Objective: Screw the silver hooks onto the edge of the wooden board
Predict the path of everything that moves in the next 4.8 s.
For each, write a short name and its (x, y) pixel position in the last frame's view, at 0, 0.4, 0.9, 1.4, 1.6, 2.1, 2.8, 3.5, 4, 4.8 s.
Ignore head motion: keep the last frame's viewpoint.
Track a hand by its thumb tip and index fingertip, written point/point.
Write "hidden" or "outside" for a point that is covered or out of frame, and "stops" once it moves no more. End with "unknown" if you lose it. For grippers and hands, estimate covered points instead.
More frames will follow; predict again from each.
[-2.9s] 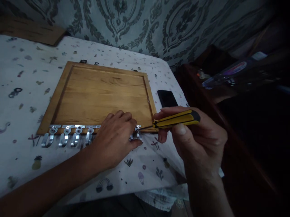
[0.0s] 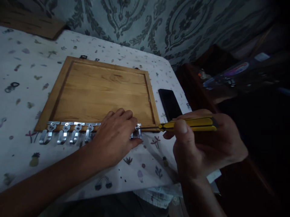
yellow and black screwdriver: (179, 125) (177, 123) (178, 121) hidden hidden (184, 118) (187, 115) (181, 119) (179, 123) (178, 127)
right hand: (177, 117)/(180, 127) (172, 115)/(181, 126) (167, 119)/(173, 116) unknown

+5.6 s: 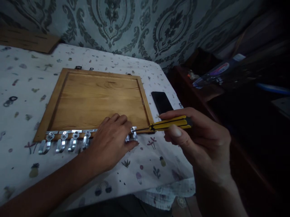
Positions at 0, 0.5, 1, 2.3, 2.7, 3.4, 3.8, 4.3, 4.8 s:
yellow and black screwdriver: (165, 125) (168, 128) hidden (159, 114) (161, 118) (160, 120) (158, 118) (156, 116) (156, 115)
right hand: (165, 124)/(159, 118) (171, 130)/(164, 123) unknown

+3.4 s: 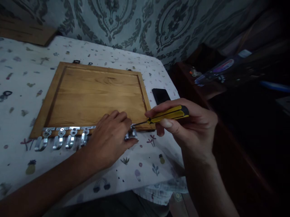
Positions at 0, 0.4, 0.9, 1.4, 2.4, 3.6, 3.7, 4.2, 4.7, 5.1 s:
yellow and black screwdriver: (162, 117) (160, 115) (158, 113) (158, 112) (165, 113) (166, 124) (165, 125) (166, 121) (166, 117) (163, 117)
right hand: (156, 119)/(156, 110) (156, 116)/(154, 110) (155, 114)/(155, 107) (149, 115)/(148, 110) (163, 114)/(156, 108) (167, 126)/(159, 119) (162, 126)/(158, 121) unknown

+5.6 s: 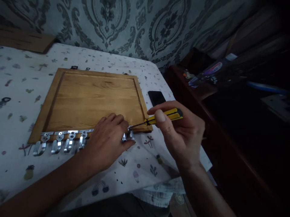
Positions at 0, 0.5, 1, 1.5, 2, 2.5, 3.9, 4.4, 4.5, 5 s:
yellow and black screwdriver: (158, 119) (161, 114) (157, 111) (158, 113) (158, 114) (158, 115) (173, 115) (165, 114) (165, 114) (165, 117)
right hand: (153, 109)/(152, 114) (169, 85)/(150, 103) (164, 84)/(150, 100) (204, 79)/(150, 110) (201, 80)/(150, 110) (183, 86)/(152, 113) (199, 91)/(183, 101) (185, 92)/(170, 104) (185, 92)/(169, 105) (179, 95)/(157, 114)

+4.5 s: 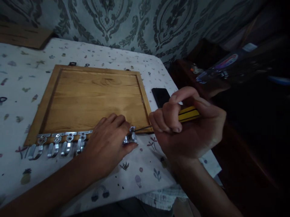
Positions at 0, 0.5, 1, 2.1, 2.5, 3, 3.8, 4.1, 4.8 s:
yellow and black screwdriver: (174, 118) (174, 125) (177, 126) (158, 118) (156, 115) (162, 118) (165, 123) (170, 126) (168, 126)
right hand: (199, 92)/(178, 108) (195, 97)/(165, 121) (198, 99)/(181, 102) (178, 90)/(164, 132) (154, 91)/(132, 74) (161, 89)/(154, 82) (168, 88)/(161, 88) (180, 94)/(179, 100) (176, 99)/(174, 102)

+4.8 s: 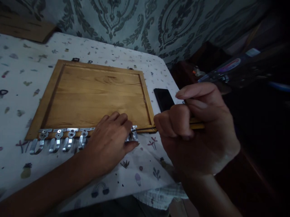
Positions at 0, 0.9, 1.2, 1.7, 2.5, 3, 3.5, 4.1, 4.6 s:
yellow and black screwdriver: (176, 125) (172, 122) (172, 125) (165, 119) (173, 127) (190, 124) (173, 123) (159, 122) (165, 121)
right hand: (185, 98)/(185, 101) (181, 94)/(179, 90) (188, 92)/(178, 95) (168, 118)/(180, 140) (186, 91)/(180, 140) (218, 81)/(212, 132) (197, 88)/(190, 131) (161, 92)/(156, 122) (173, 76)/(160, 80)

